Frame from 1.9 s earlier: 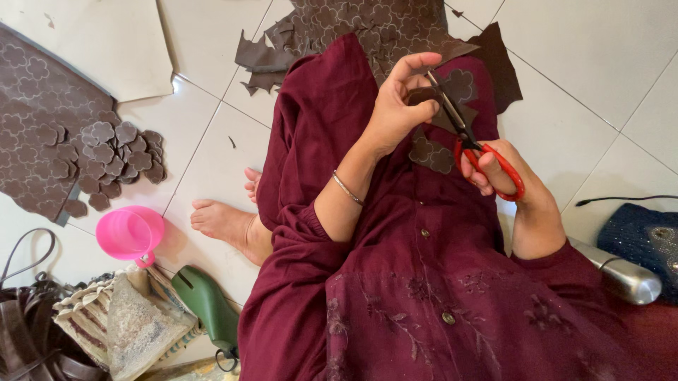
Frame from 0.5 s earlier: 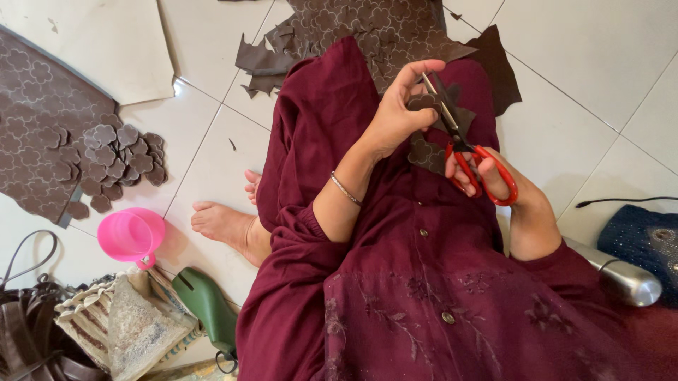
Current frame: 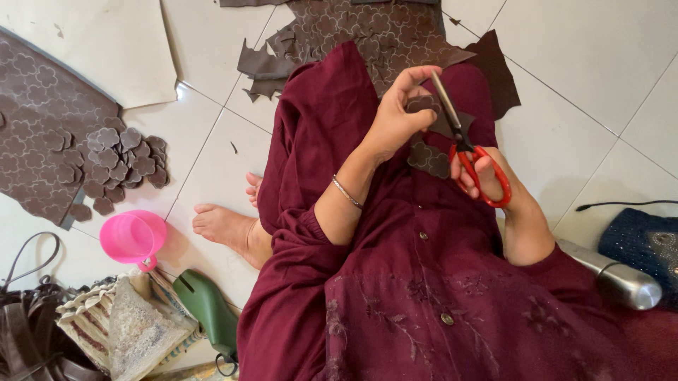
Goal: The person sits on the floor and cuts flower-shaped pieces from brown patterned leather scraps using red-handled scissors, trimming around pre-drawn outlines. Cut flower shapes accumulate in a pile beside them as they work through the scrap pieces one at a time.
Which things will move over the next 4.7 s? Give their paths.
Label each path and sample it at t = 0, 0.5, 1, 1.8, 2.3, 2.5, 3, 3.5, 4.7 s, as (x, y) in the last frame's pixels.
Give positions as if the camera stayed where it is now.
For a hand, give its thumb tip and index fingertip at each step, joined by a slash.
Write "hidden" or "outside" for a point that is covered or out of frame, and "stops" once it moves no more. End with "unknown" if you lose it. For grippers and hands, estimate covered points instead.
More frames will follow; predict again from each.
red-handled scissors: (463, 144) (460, 135) (470, 148) (474, 155) (475, 160) (474, 159) (475, 160) (471, 159) (476, 155)
small brown leather flower piece: (422, 106) (429, 103) (445, 112) (446, 119) (445, 121) stops
left hand: (436, 113)/(440, 67) (441, 99)/(432, 81) (456, 115)/(436, 82) (458, 122)/(435, 91) (458, 127)/(438, 87) (458, 129)/(435, 89) (455, 127)/(425, 95) (453, 126)/(427, 99) (454, 131)/(443, 94)
right hand: (491, 160)/(460, 178) (462, 167)/(438, 150) (487, 190)/(444, 160) (503, 200)/(451, 173) (520, 201)/(458, 184) (522, 205)/(452, 184) (508, 198)/(476, 190) (515, 205)/(447, 183) (501, 208)/(450, 167)

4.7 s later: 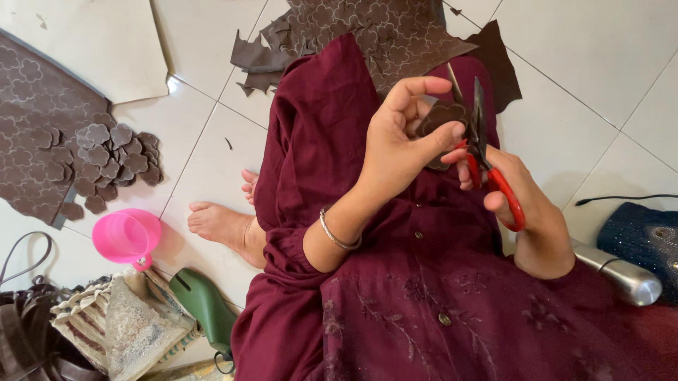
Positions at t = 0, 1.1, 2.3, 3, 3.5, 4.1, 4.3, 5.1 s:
red-handled scissors: (477, 151) (475, 160) (474, 158) (488, 138) (477, 151) (471, 156) (472, 156) (482, 146)
left hand: (455, 127)/(443, 88) (458, 131)/(438, 102) (457, 129)/(440, 102) (450, 115)/(448, 102) (456, 127)/(453, 131) (458, 128)/(445, 136) (456, 131)/(447, 136) (450, 131)/(447, 121)
right hand: (503, 206)/(450, 162) (523, 210)/(448, 181) (522, 203)/(458, 185) (504, 188)/(465, 151) (502, 205)/(450, 162) (510, 207)/(452, 178) (510, 209)/(456, 182) (513, 202)/(457, 169)

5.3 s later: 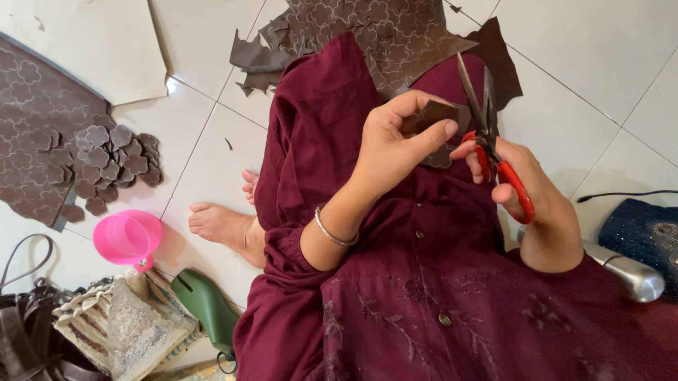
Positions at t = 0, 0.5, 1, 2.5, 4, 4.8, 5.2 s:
red-handled scissors: (486, 143) (474, 150) (473, 154) (476, 155) (473, 152) (491, 113) (512, 90)
small brown leather flower piece: (436, 117) (439, 126) (434, 127) (437, 122) (435, 120) (455, 115) (446, 114)
left hand: (449, 126)/(449, 113) (452, 134)/(443, 138) (450, 131)/(435, 139) (449, 126)/(445, 128) (445, 130)/(444, 127) (452, 121)/(444, 113) (449, 122)/(444, 106)
right hand: (507, 198)/(458, 157) (503, 207)/(456, 168) (508, 210)/(457, 177) (510, 207)/(472, 186) (509, 203)/(462, 181) (460, 138)/(461, 124) (481, 114)/(469, 104)

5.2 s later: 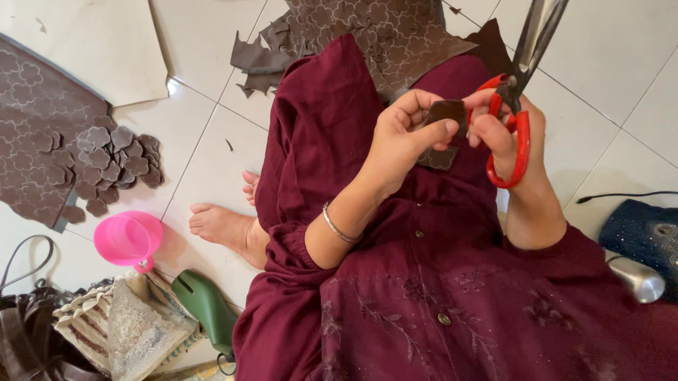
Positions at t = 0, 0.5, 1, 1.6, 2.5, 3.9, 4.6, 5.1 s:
red-handled scissors: (512, 91) (459, 139) (458, 142) (456, 144) (457, 141) (463, 139) (494, 109) (508, 109)
small brown leather flower piece: (446, 115) (432, 106) (434, 109) (434, 110) (432, 111) (427, 107) (455, 128) (460, 112)
left hand: (449, 123)/(444, 107) (438, 112)/(424, 104) (439, 113)/(424, 107) (439, 113)/(422, 109) (438, 113)/(425, 109) (434, 108)/(434, 108) (449, 145)/(453, 125) (453, 131)/(455, 104)
right hand: (481, 115)/(469, 105) (461, 179)/(428, 145) (471, 181)/(428, 156) (474, 182)/(431, 167) (488, 174)/(433, 167) (472, 170)/(450, 163) (467, 133)/(465, 131) (468, 122)/(464, 132)

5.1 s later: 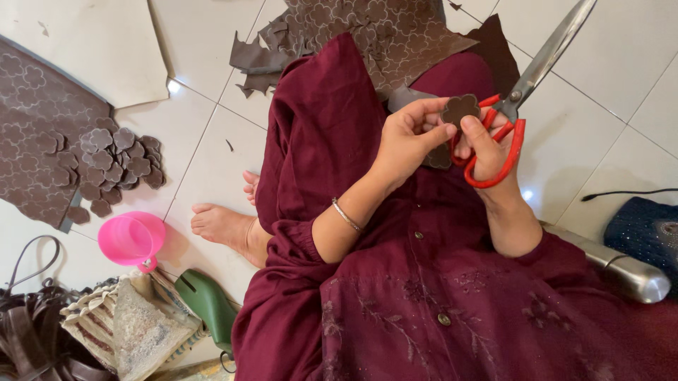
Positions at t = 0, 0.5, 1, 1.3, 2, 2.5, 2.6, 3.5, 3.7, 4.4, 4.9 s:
red-handled scissors: (510, 107) (505, 103) (533, 94) (475, 113) (501, 99) (483, 106) (481, 111) (515, 115) (496, 136) (481, 159) (479, 164)
small brown leather flower piece: (461, 110) (458, 114) (483, 102) (450, 126) (455, 116) (174, 92) (107, 129) hidden hidden hidden hidden
brown leather strip with flower outlines: (438, 158) (438, 158) (438, 158) (438, 158) (438, 158) (438, 158) (438, 158) (446, 85) (462, 88) (473, 113) (475, 118)
left hand: (454, 129)/(456, 102) (447, 131)/(453, 101) (422, 110)/(428, 87) (448, 118)/(444, 110) (429, 97)/(433, 90) (166, 84)/(155, 75) (109, 123)/(77, 113) (446, 98)/(437, 88) (456, 100)/(452, 88) (460, 133)/(451, 96) (462, 134)/(452, 105)
right hand: (469, 120)/(464, 130) (467, 120)/(470, 124) (489, 111)/(493, 117) (449, 138)/(461, 135) (464, 124)/(471, 123) (462, 129)/(477, 126) (461, 136)/(476, 131) (501, 139)/(483, 122) (495, 170)/(466, 139) (501, 210)/(464, 159) (501, 211)/(457, 167)

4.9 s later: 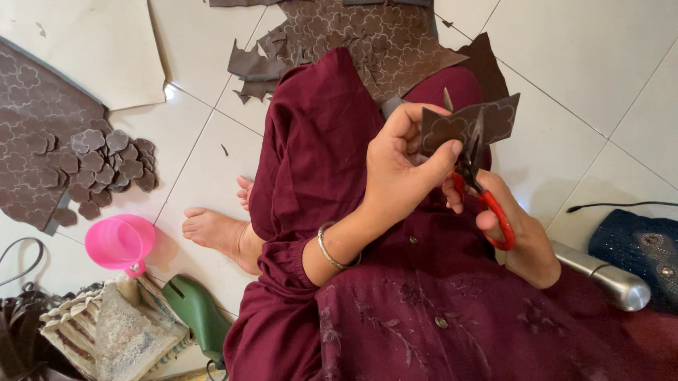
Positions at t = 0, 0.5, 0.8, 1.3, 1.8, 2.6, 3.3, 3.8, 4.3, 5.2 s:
brown leather strip with flower outlines: (467, 124) (466, 125) (467, 124) (464, 124) (461, 123) (457, 122) (436, 126) (432, 126) (439, 133) (436, 136)
left hand: (453, 144)/(444, 116) (453, 142)/(442, 116) (454, 142)/(444, 115) (454, 143)/(443, 116) (453, 142)/(442, 118) (449, 143)/(441, 118) (444, 139)/(439, 117) (443, 135)/(443, 130) (453, 145)/(449, 154) (448, 146)/(434, 157)
right hand: (491, 217)/(448, 175) (499, 220)/(444, 192) (500, 220)/(448, 197) (501, 219)/(439, 199) (470, 197)/(442, 200) (466, 206)/(441, 201) (483, 208)/(452, 203) (500, 207)/(437, 180) (495, 219)/(455, 190) (504, 218)/(458, 202)

